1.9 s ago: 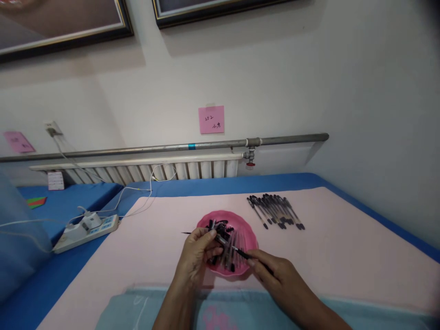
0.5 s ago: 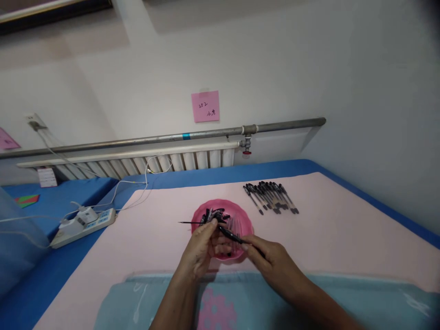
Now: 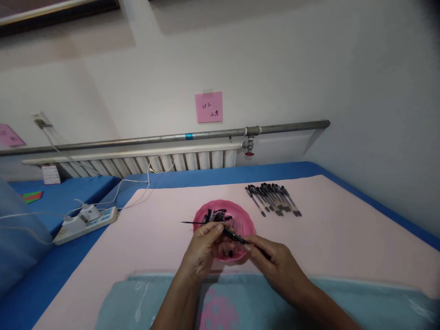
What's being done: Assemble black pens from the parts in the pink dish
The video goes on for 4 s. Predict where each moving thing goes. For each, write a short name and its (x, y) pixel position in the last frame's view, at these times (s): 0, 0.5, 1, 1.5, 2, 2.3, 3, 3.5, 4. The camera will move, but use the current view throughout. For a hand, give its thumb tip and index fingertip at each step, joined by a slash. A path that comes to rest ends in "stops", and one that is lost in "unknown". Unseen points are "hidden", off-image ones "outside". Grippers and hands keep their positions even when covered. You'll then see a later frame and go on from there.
clear pen barrel with black refill: (253, 246) (252, 245) (249, 244) (248, 245) (248, 246) (248, 246) (243, 247) stops
black and clear pen cap: (232, 235) (231, 233) (228, 233) (226, 232) (225, 232) (224, 231) (222, 233) (221, 233) (210, 223)
left hand: (227, 224)/(230, 224) (224, 220)/(228, 220) (222, 219)/(226, 220) (220, 218)/(224, 220) (219, 218)/(223, 220) (219, 217)/(222, 220) (216, 217)/(220, 219) (214, 216)/(218, 218) (204, 214)/(209, 215)
right hand: (247, 243)/(235, 242) (246, 243)/(237, 241) (245, 244)/(237, 243) (244, 244)/(238, 242) (245, 246)/(238, 244) (245, 246)/(238, 245) (239, 247)/(235, 242) (239, 248)/(235, 245) (242, 252)/(236, 250)

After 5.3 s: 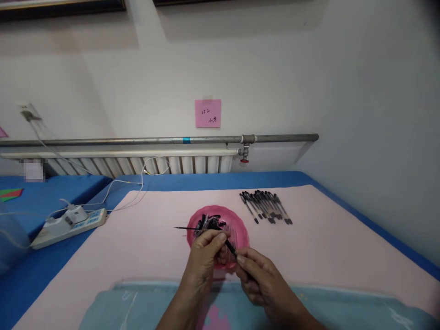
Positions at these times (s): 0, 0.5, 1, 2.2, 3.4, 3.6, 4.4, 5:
clear pen barrel with black refill: (238, 258) (238, 261) (239, 260) (237, 257) (246, 242) (249, 240) (259, 236) (251, 242)
left hand: (226, 233)/(227, 237) (225, 234)/(224, 240) (222, 230)/(229, 231) (214, 225)/(216, 234) (197, 234)/(201, 228) (199, 228)/(205, 223) (212, 215)/(215, 217) (235, 229)/(231, 225)
right hand: (235, 253)/(238, 261) (235, 253)/(237, 262) (234, 252)/(238, 261) (233, 253)/(238, 262) (247, 242)/(246, 252) (249, 240)/(248, 250) (262, 237)/(258, 245) (253, 242)/(253, 253)

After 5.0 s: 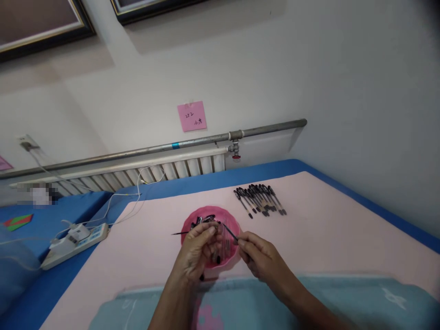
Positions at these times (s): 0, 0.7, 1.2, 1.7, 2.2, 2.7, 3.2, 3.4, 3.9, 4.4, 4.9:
clear pen barrel with black refill: (236, 239) (231, 247) (233, 249) (227, 249) (228, 252) (227, 252) (227, 253) (226, 253) (225, 251) (223, 257) (225, 253)
small silver pen tip: (216, 226) (213, 236) (217, 238) (213, 236) (215, 238) (214, 240) (215, 240) (214, 241) (211, 237) (211, 245) (208, 239)
left hand: (218, 228)/(217, 225) (213, 233)/(215, 228) (215, 235)/(211, 231) (211, 229)/(212, 231) (215, 232)/(213, 239) (214, 233)/(212, 242) (216, 235)/(215, 238) (213, 232)/(213, 240) (213, 236)/(208, 248) (213, 239)/(212, 240) (212, 238)/(214, 238)
right hand: (239, 239)/(240, 249) (234, 249)/(231, 258) (232, 251)/(230, 258) (228, 250)/(227, 260) (226, 249)/(231, 258) (225, 251)/(229, 262) unknown

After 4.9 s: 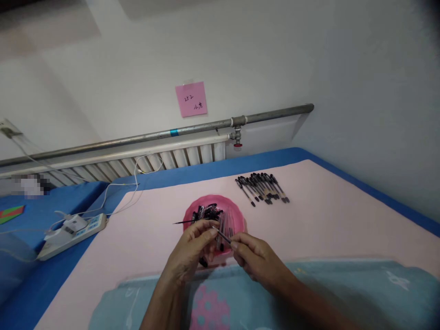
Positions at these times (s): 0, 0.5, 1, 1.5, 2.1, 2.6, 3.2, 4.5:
clear pen barrel with black refill: (231, 242) (231, 242) (229, 246) (251, 225) (256, 234) (256, 223) (247, 234) (247, 233)
black and clear pen cap: (203, 262) (203, 262) (203, 262) (203, 262) (184, 252) (226, 212) (213, 216) (223, 217)
small silver pen tip: (214, 228) (218, 233) (215, 236) (238, 207) (238, 209) (240, 208) (226, 222) hidden
left hand: (218, 227)/(219, 227) (219, 227)/(211, 239) (218, 227)/(213, 239) (197, 268)/(206, 266) (190, 257)/(192, 251) (222, 209)/(221, 207) (208, 214)/(214, 211) (218, 212)/(218, 210)
right hand: (232, 242)/(231, 253) (232, 245)/(227, 252) (232, 244)/(231, 254) (248, 224)/(252, 232) (251, 227)/(254, 234) (255, 221)/(254, 231) (249, 236)/(241, 239) (246, 233)/(242, 241)

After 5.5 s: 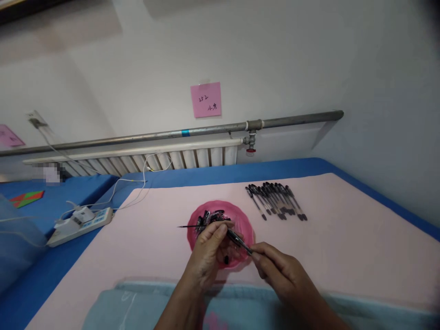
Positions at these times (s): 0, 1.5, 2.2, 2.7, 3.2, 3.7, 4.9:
clear pen barrel with black refill: (253, 253) (257, 251) (283, 236) (276, 239) (277, 243) stops
black and clear pen cap: (234, 237) (220, 226) (234, 239) (243, 285) (242, 291) (248, 302) (235, 254)
small silver pen tip: hidden (237, 237) (314, 221) (302, 223) (302, 223) (297, 222) (309, 235)
left hand: (227, 223)/(233, 224) (224, 229)/(222, 217) (239, 243)/(233, 234) (262, 258)/(251, 256) (253, 246)/(258, 267) (267, 263)/(257, 268) (236, 232)/(237, 239)
right hand: (253, 252)/(247, 260) (256, 253)/(250, 257) (282, 228)/(285, 232) (276, 230)/(279, 235) (279, 231)/(280, 234) (276, 232)/(278, 238) (275, 240)/(278, 240)

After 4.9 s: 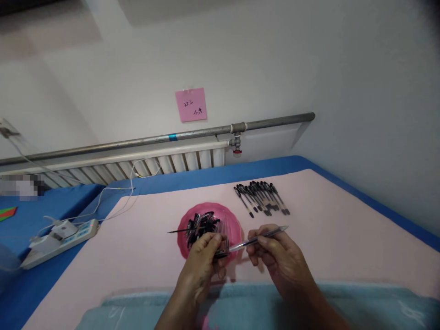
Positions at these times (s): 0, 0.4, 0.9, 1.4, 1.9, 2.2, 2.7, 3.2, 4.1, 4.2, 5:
clear pen barrel with black refill: (257, 239) (259, 240) (254, 241) (252, 241) (253, 242) (251, 242) (250, 241) (254, 243) (251, 239) (249, 240) (232, 256)
black and clear pen cap: (223, 253) (226, 253) (226, 256) (225, 254) (226, 255) (226, 255) (227, 252) (228, 256) (220, 235) (218, 236) (212, 242)
small silver pen tip: (286, 227) (287, 230) (279, 230) (276, 231) (276, 231) (273, 230) (271, 230) (278, 232) (277, 242) (274, 245) hidden
left hand: (223, 232)/(224, 238) (225, 234)/(224, 245) (224, 235)/(230, 245) (226, 235)/(230, 243) (228, 238)/(232, 244) (228, 238)/(232, 243) (227, 234)/(233, 238) (230, 239)/(235, 241) (211, 224)/(218, 222) (216, 227)/(219, 225) (201, 224)/(215, 235)
right hand: (258, 235)/(261, 236) (257, 237)/(258, 235) (250, 239)/(250, 239) (248, 239)/(249, 239) (249, 242)/(250, 239) (247, 238)/(250, 240) (246, 235)/(253, 241) (251, 242)/(252, 243) (245, 239)/(250, 242) (247, 237)/(249, 241) (235, 261)/(226, 259)

